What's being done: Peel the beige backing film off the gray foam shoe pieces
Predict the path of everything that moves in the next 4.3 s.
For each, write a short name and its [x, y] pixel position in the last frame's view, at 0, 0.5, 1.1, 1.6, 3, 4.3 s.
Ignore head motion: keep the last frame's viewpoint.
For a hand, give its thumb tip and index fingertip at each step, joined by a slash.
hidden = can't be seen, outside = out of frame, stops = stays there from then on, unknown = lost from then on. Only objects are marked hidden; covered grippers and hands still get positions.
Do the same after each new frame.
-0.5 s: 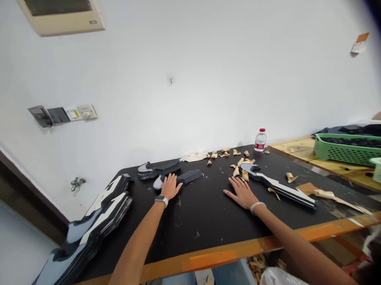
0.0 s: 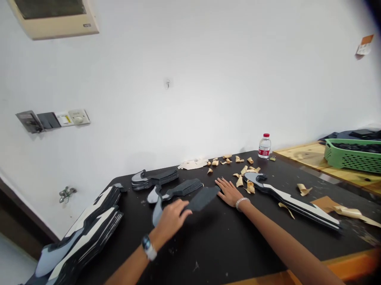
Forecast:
gray and black foam shoe piece: [183, 207] [196, 238] [198, 234] [193, 224] [180, 233] [186, 231]
white zigzag overlay strip: hidden hidden [195, 164] [195, 184] [192, 196] [198, 208]
beige backing film: hidden hidden hidden hidden [191, 194] [208, 193]
left hand: [190, 210]/[190, 203] [202, 237]/[203, 224] [193, 230]/[201, 223] [192, 227]/[198, 214] [196, 230]/[200, 214] [191, 221]/[191, 215]
right hand: [216, 191]/[216, 181] [201, 171]/[201, 166] [202, 168]/[202, 168] [203, 193]/[202, 195] [202, 216]/[202, 217] [216, 196]/[217, 198]

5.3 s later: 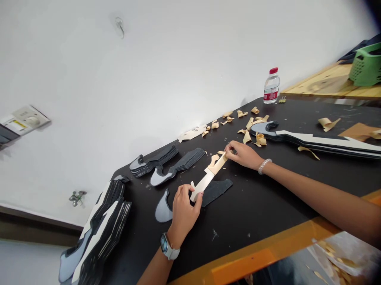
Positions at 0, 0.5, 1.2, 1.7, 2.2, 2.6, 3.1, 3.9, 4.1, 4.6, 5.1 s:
gray and black foam shoe piece: [198, 198] [197, 199] [197, 199] [197, 199] [198, 199] [191, 200] [234, 203] stops
white zigzag overlay strip: [204, 181] [205, 182] [202, 183] [200, 175] [225, 146] [225, 155] [228, 172] [223, 181] stops
beige backing film: [218, 162] [229, 152] [253, 119] [252, 126] [252, 126] hidden hidden hidden hidden hidden hidden
left hand: [198, 193]/[194, 192] [197, 193]/[193, 194] [198, 193]/[191, 193] [205, 198]/[198, 183] [211, 203]/[206, 184] [209, 189]/[201, 179] [216, 171]/[214, 172] [219, 177]/[213, 173] stops
right hand: [227, 154]/[228, 153] [238, 142]/[241, 142] [257, 127]/[258, 125] [223, 157]/[218, 143] [230, 147]/[221, 140] [226, 146]/[227, 143] [220, 156]/[218, 160] [215, 168]/[217, 170] stops

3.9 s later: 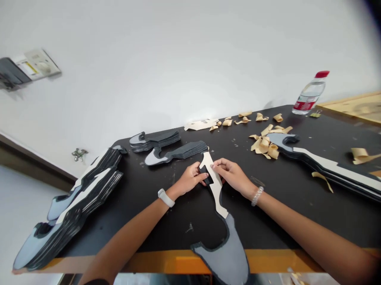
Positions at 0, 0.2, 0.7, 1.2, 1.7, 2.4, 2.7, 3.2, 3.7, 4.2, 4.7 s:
gray and black foam shoe piece: [218, 204] [219, 205] [219, 206] [218, 205] [218, 205] [218, 205] [219, 205] [219, 205] [219, 206] [220, 208] [223, 216]
white zigzag overlay strip: [215, 180] [215, 180] [216, 182] [216, 181] [216, 182] [218, 182] [217, 183] [217, 182] [217, 183] [217, 185] [217, 194]
left hand: [212, 175]/[208, 170] [213, 176]/[208, 171] [213, 176]/[206, 173] [212, 176]/[207, 172] [211, 176]/[207, 173] [212, 176]/[204, 174] [212, 176]/[205, 174] [210, 177]/[204, 174] [210, 177]/[205, 174] [210, 177]/[206, 175] [207, 170]/[203, 179]
right hand: [212, 165]/[213, 168] [212, 166]/[213, 169] [211, 168]/[214, 169] [211, 168]/[213, 169] [211, 169]/[214, 168] [212, 168]/[215, 170] [211, 169]/[214, 170] [210, 169]/[215, 171] [211, 169]/[215, 171] [211, 170]/[216, 172] [207, 177]/[213, 179]

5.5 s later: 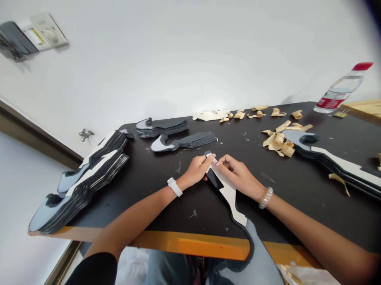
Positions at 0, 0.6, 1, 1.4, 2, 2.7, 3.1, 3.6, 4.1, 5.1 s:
gray and black foam shoe piece: [232, 209] [232, 209] [229, 200] [227, 195] [224, 190] [218, 186] [214, 186] [214, 180] [218, 176] [220, 175]
white zigzag overlay strip: [227, 188] [227, 187] [224, 179] [222, 175] [219, 172] [215, 168] [214, 168] [216, 160] [218, 158] [220, 157]
left hand: [216, 156]/[215, 167] [215, 155]/[213, 167] [211, 151]/[212, 161] [216, 158]/[214, 163] [214, 155]/[212, 160] [216, 157]/[214, 163] [217, 158]/[214, 164] [223, 167]/[219, 163] [225, 171]/[220, 159] [225, 175]/[221, 157]
right hand: [216, 164]/[219, 169] [215, 167]/[213, 158] [217, 165]/[216, 157] [217, 164]/[225, 167] [217, 165]/[228, 169] [216, 167]/[224, 166] [215, 170]/[223, 170] [218, 163]/[224, 167] [222, 158]/[226, 164] [223, 156]/[228, 161]

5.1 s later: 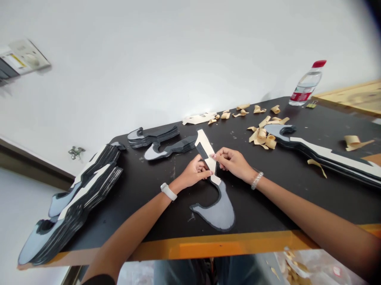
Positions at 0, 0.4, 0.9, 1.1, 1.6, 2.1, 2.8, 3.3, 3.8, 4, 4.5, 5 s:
gray and black foam shoe piece: [212, 175] [211, 174] [207, 171] [209, 170] [208, 169] [263, 120] [320, 147] [333, 152] [344, 154] [262, 125] stops
white zigzag overlay strip: [210, 158] [210, 158] [211, 154] [213, 153] [213, 151] [287, 121] [353, 148] [351, 155] [354, 159] stops
left hand: [216, 174]/[211, 157] [216, 173]/[210, 161] [213, 168]/[206, 162] [216, 172]/[209, 163] [214, 170]/[208, 163] [197, 156]/[196, 153] [205, 164]/[202, 162] [207, 165]/[206, 165] [207, 164]/[206, 164] [207, 163]/[206, 164] [207, 164]/[206, 164] [185, 152]/[184, 145]
right hand: [212, 157]/[218, 160] [212, 157]/[217, 161] [213, 159]/[220, 161] [213, 159]/[221, 160] [215, 156]/[221, 159] [272, 119]/[272, 126] [319, 139]/[320, 144] [332, 142]/[316, 143] [322, 139]/[305, 140] [311, 136]/[298, 137] [275, 135]/[287, 135] [252, 138]/[259, 130]

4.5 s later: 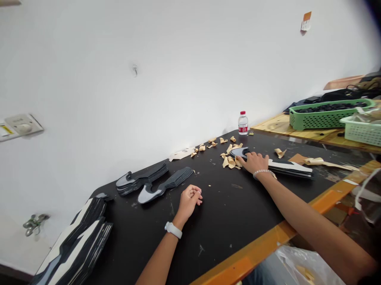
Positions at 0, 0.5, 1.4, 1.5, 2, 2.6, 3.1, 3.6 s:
gray and black foam shoe piece: [166, 184] [168, 184] [184, 194] [184, 195] [183, 201] [192, 208] [191, 212] [188, 211]
white zigzag overlay strip: hidden hidden hidden hidden hidden [179, 154] [179, 155] [183, 147]
left hand: [201, 191]/[200, 192] [180, 185]/[178, 179] [188, 194]/[187, 181] [189, 195]/[188, 181] [194, 195]/[189, 184] [207, 198]/[197, 184] [208, 199]/[205, 190] [204, 196]/[203, 199]
right hand: [240, 157]/[247, 156] [226, 162]/[229, 156] [187, 157]/[191, 151] [188, 156]/[191, 152] [189, 155]/[191, 152] [189, 156]/[190, 154] [189, 156]/[188, 154] [192, 154]/[192, 154]

